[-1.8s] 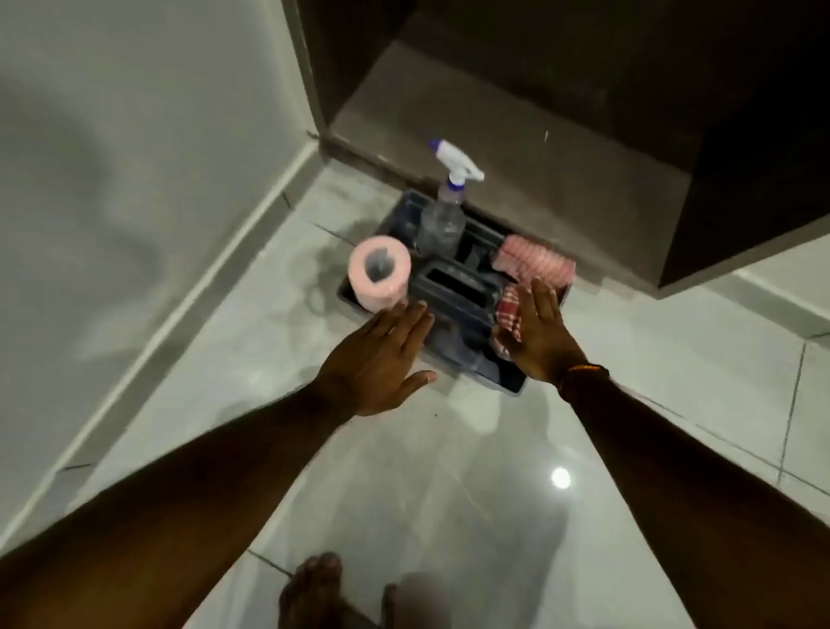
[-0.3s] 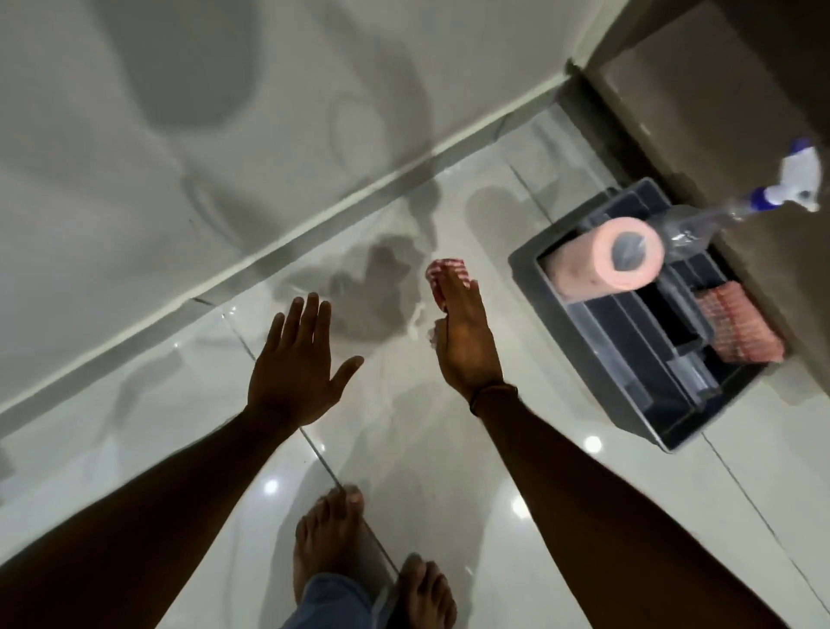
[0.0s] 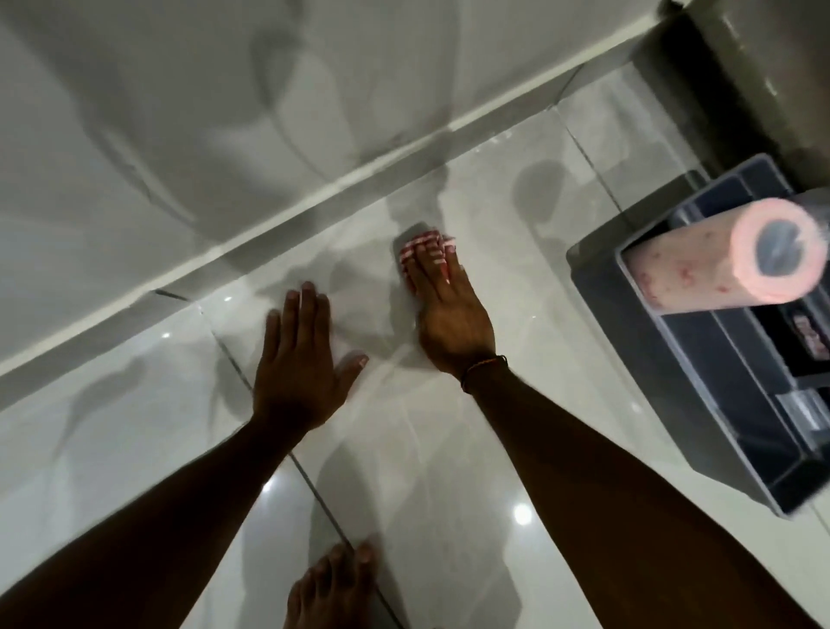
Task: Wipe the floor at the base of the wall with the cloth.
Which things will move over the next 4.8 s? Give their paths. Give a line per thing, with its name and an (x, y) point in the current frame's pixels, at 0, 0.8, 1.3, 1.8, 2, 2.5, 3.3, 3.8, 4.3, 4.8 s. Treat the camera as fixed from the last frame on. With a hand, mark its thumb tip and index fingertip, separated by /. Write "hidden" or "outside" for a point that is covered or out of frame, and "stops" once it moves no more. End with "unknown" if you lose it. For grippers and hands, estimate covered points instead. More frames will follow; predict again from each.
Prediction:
red and white checkered cloth: (427, 254) (489, 150) (393, 204) (303, 256) (395, 205) (562, 115) (268, 272) (301, 252) (543, 124) (357, 228)
left hand: (361, 352)/(314, 298) (357, 351)/(313, 291) (310, 356)/(259, 298) (287, 366)/(227, 316) (286, 358)/(229, 306) (288, 348)/(228, 298) (258, 370)/(198, 325) (273, 362)/(214, 312) (282, 346)/(224, 299) (246, 364)/(177, 326)
right hand: (437, 301)/(415, 253) (483, 191)/(480, 150) (384, 249)/(373, 206) (322, 306)/(288, 264) (399, 253)/(377, 208) (532, 141)/(560, 103) (282, 321)/(248, 279) (316, 294)/(283, 254) (522, 151)/(543, 112) (360, 275)/(340, 227)

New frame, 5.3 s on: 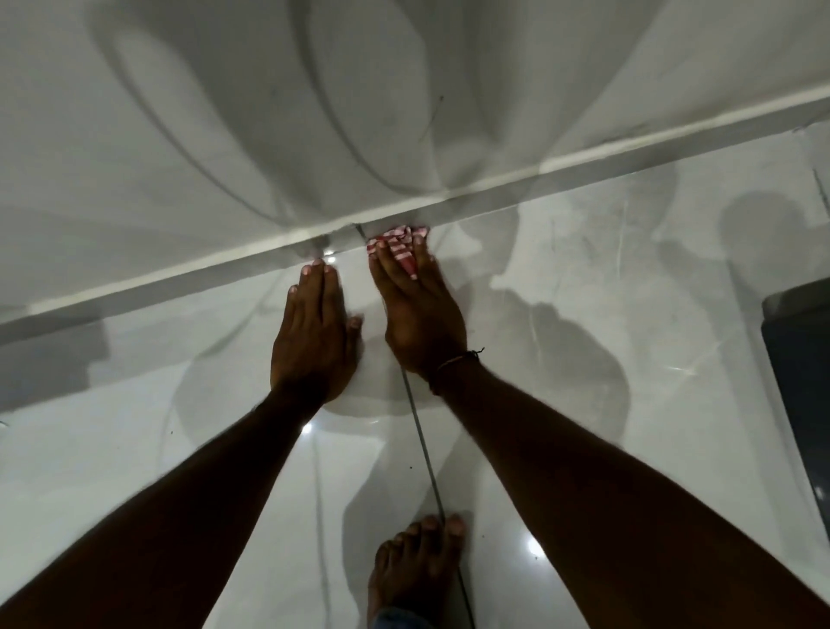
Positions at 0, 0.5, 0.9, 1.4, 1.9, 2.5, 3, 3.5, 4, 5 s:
red and white checkered cloth: (399, 246) (532, 212) (740, 159) (758, 153) (473, 230) (426, 241) (661, 178) (802, 146) (465, 231) (789, 146)
left hand: (352, 315)/(324, 268) (412, 305)/(376, 253) (433, 300)/(389, 246) (432, 300)/(385, 246) (376, 315)/(333, 263) (379, 316)/(346, 265) (388, 311)/(352, 259) (393, 315)/(359, 259) (394, 317)/(366, 266) (445, 292)/(407, 241)
right hand: (399, 303)/(380, 255) (527, 255)/(516, 210) (695, 193)/(720, 162) (713, 190)/(736, 154) (437, 281)/(444, 234) (432, 286)/(408, 237) (640, 221)/(637, 177) (753, 176)/(790, 135) (442, 284)/(441, 236) (745, 175)/(779, 141)

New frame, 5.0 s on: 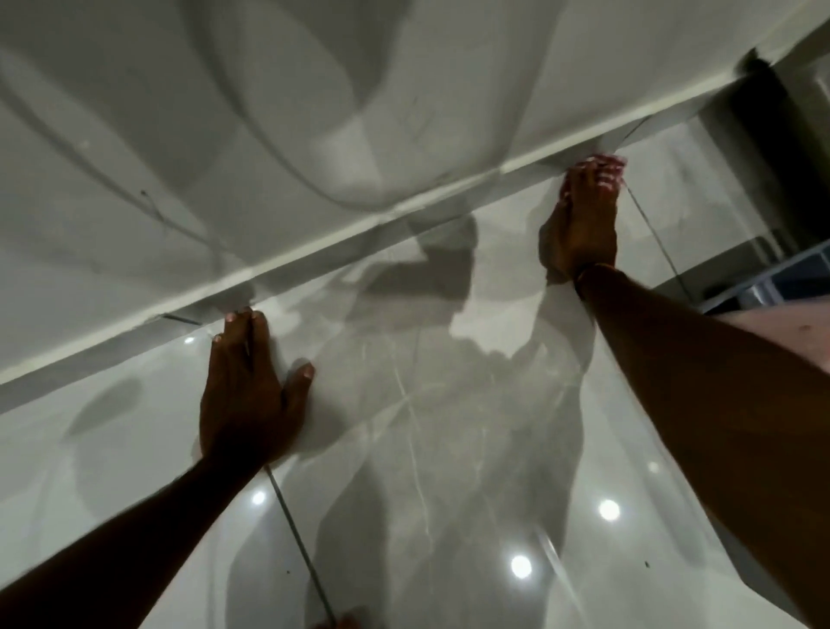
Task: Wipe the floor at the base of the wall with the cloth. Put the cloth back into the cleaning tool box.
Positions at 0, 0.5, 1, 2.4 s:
red and white checkered cloth: (597, 174) (384, 263) (390, 366) outside
left hand: (299, 362)/(250, 315) (276, 372)/(244, 324) (271, 454)/(244, 376) (829, 587)/outside
right hand: (568, 203)/(590, 169) (384, 314)/(373, 259) (392, 421)/(374, 360) outside

